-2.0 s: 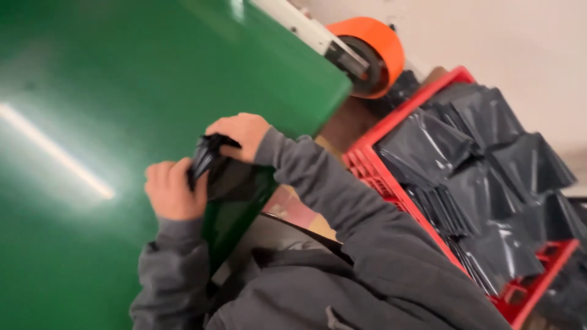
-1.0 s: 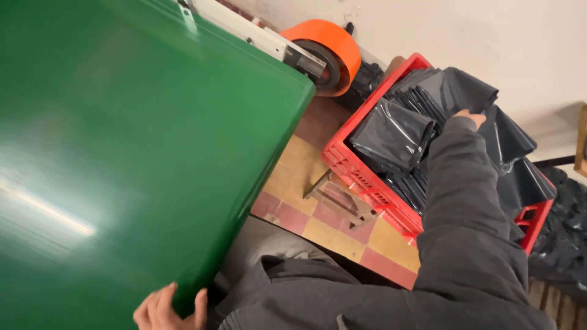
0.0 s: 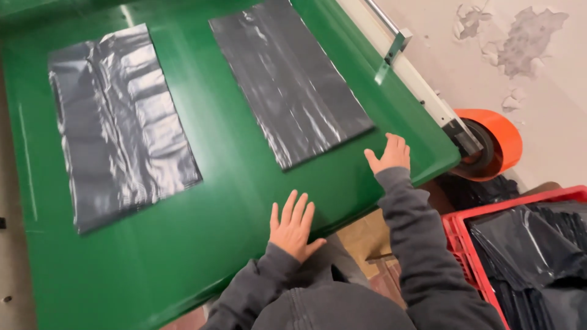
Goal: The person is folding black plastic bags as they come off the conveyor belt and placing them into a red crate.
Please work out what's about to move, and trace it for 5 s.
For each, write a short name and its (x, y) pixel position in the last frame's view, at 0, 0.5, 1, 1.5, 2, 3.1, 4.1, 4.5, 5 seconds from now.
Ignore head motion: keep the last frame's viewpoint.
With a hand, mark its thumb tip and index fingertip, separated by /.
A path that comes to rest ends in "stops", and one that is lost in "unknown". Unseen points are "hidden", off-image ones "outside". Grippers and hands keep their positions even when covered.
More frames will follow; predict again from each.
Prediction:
black plastic bag: (289, 82) (310, 119) (303, 149) (293, 148) (292, 146) (302, 165) (313, 161) stops
black plastic bag: (121, 128) (121, 128) (121, 128) (121, 128) (121, 128) (121, 128) (121, 128) (90, 195) (155, 209)
left hand: (322, 243)/(309, 204) (338, 227)/(325, 196) (277, 240)/(279, 227) (240, 134)/(236, 140) (279, 140)/(268, 129) (293, 203)/(290, 199) (205, 261)/(168, 237) (181, 245)/(172, 237) (138, 308)/(133, 297)
right hand: (367, 151)/(388, 133) (388, 166)/(402, 159) (406, 183)/(391, 169) (323, 99)/(335, 96) (306, 104)/(309, 94) (294, 211)/(282, 199) (229, 215)/(218, 200) (193, 234)/(166, 217) (276, 216)/(275, 212)

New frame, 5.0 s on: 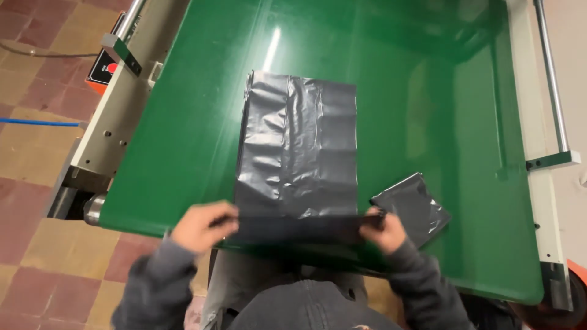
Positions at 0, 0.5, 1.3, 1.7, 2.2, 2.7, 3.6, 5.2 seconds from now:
black plastic bag: (298, 160) (304, 133) (297, 154) (300, 149) (320, 169) (327, 172) (408, 199) hidden
left hand: (235, 226)/(236, 215) (264, 91)/(256, 89) (228, 114)/(266, 123) (274, 167)/(271, 141) (315, 196)/(311, 194) (322, 152)/(308, 145) (422, 183)/(410, 165) (442, 272)/(457, 255)
right hand: (363, 231)/(365, 227) (348, 90)/(356, 82) (352, 157)/(349, 150) (346, 162)/(345, 158) (312, 214)/(306, 202) (348, 185)/(344, 182) (448, 213)/(486, 207) unknown

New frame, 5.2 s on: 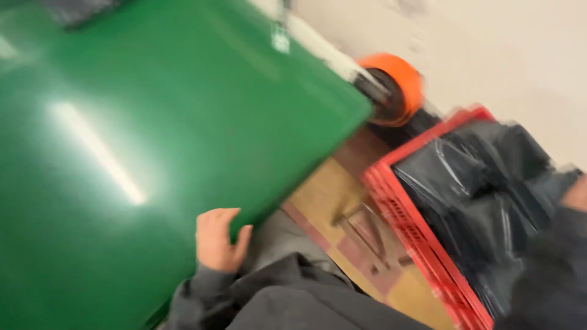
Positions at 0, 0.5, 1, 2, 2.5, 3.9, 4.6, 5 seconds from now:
black plastic bag: (83, 9) (83, 9) (169, 115) (157, 139) (177, 127) (183, 146) (224, 141) (214, 149)
left hand: (247, 225)/(235, 208) (236, 238)/(218, 217) (249, 232)/(229, 199) (135, 180)/(136, 178) (143, 148)/(127, 146) (181, 196)/(173, 188) (200, 140)/(191, 145) (175, 190)/(144, 180)

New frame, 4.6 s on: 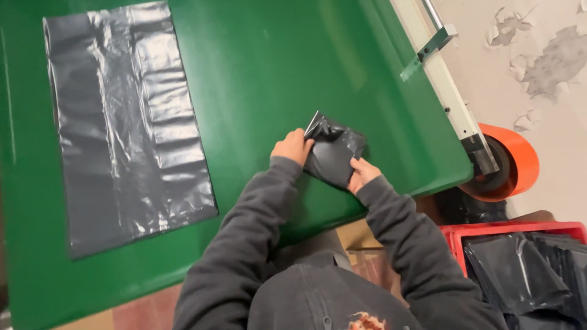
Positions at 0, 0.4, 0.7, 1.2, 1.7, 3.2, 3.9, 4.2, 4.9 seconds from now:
black plastic bag: (128, 128) (128, 128) (128, 128) (137, 155) (196, 157) (202, 170) (234, 185) (244, 173) (232, 177)
left hand: (312, 141)/(300, 139) (288, 186)/(264, 163) (209, 256)/(177, 224) (178, 259)/(170, 246) (107, 204)/(101, 199) (117, 188)/(117, 173) (194, 184)/(208, 200) (216, 175)/(202, 177) (212, 182)/(198, 176)
right hand: (354, 158)/(343, 151) (327, 185)/(332, 168) (230, 205)/(217, 188) (200, 237)/(193, 226) (259, 153)/(255, 141) (246, 171)/(242, 167) (246, 216)/(236, 211) (260, 184)/(251, 179) (263, 193)/(268, 182)

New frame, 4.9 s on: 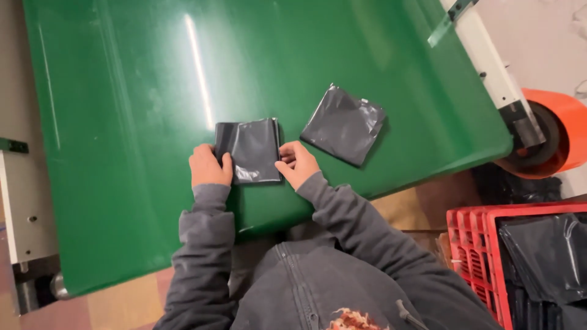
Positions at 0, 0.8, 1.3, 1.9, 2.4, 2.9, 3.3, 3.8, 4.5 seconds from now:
black plastic bag: (344, 125) (356, 119) (534, 196) outside hidden hidden hidden hidden hidden
black plastic bag: (249, 151) (351, 114) (536, 192) outside hidden hidden hidden hidden hidden
black plastic bag: hidden hidden hidden hidden (357, 81) (336, 77) (352, 74) (342, 95) (332, 67)
left hand: (227, 154)/(214, 147) (339, 105)/(319, 91) (396, 176)/(406, 158) (317, 174)/(315, 168) (341, 208)/(354, 180) (346, 211)/(338, 175) (344, 173)/(336, 160) (298, 190)/(298, 174) (285, 30)/(275, 23)
right hand: (278, 164)/(282, 153) (362, 117)/(390, 95) (580, 220)/outside outside outside (406, 118)/(439, 103) (439, 103)/(452, 81) (460, 161)/(445, 133) (371, 23)/outside

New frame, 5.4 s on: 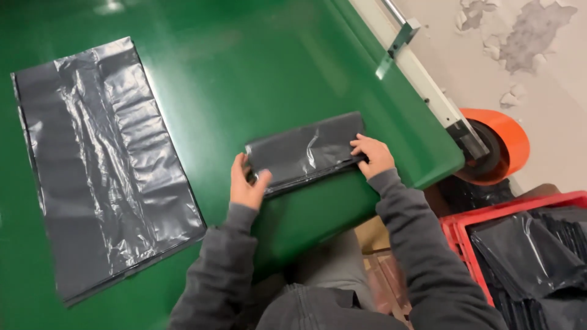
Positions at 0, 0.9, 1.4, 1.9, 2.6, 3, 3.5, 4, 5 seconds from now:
black plastic bag: (305, 154) (334, 157) (324, 157) stops
black plastic bag: (105, 167) (105, 167) (105, 167) (133, 181) (205, 150) (211, 151) (206, 179) (190, 179) (251, 195)
left hand: (262, 170)/(250, 153) (311, 145)/(299, 146) (203, 254)/(161, 228) (167, 289)/(156, 280) (85, 177)/(97, 178) (113, 167)/(100, 166) (81, 191)/(134, 177) (135, 250)/(121, 234) (221, 206)/(205, 206)
right hand: (363, 159)/(357, 152) (356, 164)/(346, 158) (243, 218)/(233, 196) (200, 253)/(185, 248) (207, 116)/(201, 104) (191, 108)/(191, 89) (201, 162)/(192, 160) (196, 220)/(169, 207) (262, 203)/(270, 189)

